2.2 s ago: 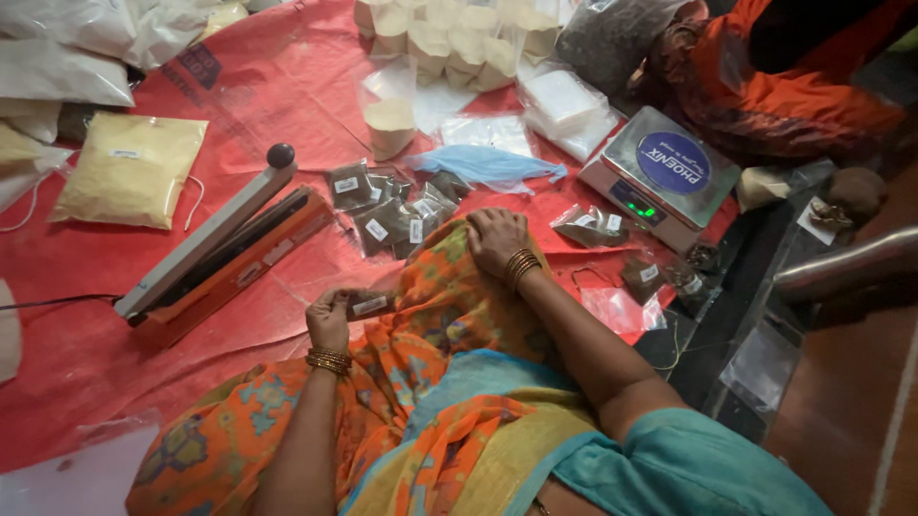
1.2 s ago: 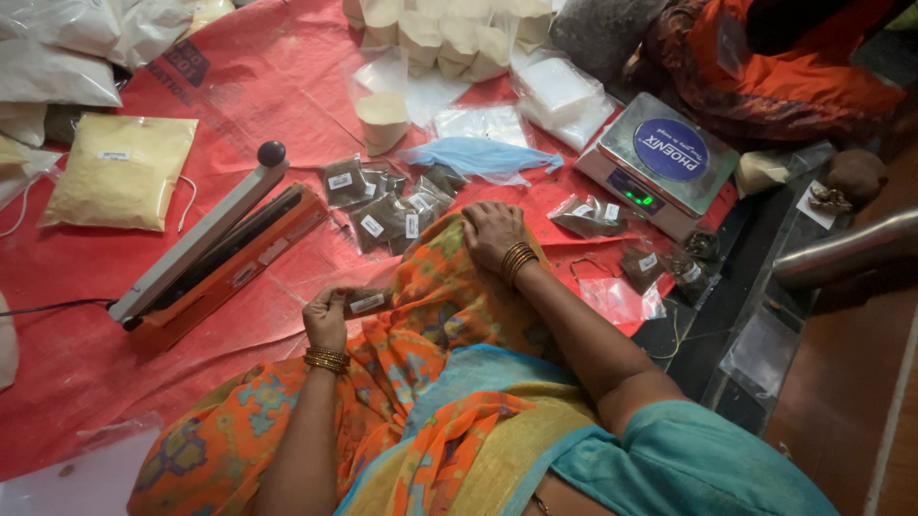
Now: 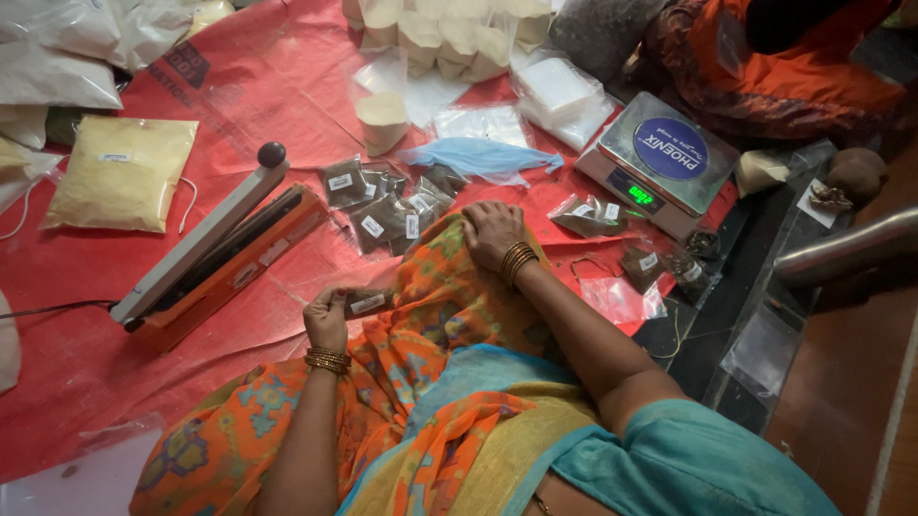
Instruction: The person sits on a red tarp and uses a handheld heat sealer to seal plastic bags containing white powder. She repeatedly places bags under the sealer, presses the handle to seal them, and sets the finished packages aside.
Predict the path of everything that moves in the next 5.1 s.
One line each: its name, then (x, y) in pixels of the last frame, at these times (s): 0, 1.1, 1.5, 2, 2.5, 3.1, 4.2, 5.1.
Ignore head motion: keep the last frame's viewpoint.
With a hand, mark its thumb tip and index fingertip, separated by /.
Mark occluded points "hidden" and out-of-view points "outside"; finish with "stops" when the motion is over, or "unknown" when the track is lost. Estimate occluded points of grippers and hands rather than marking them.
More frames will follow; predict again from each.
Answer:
left hand: (342, 286)/(353, 287) (342, 286)/(352, 286) (343, 286)/(354, 286) (342, 286)/(353, 287) (343, 287)/(354, 288) (343, 286)/(352, 286) (344, 284)/(354, 286) (318, 283)/(331, 285)

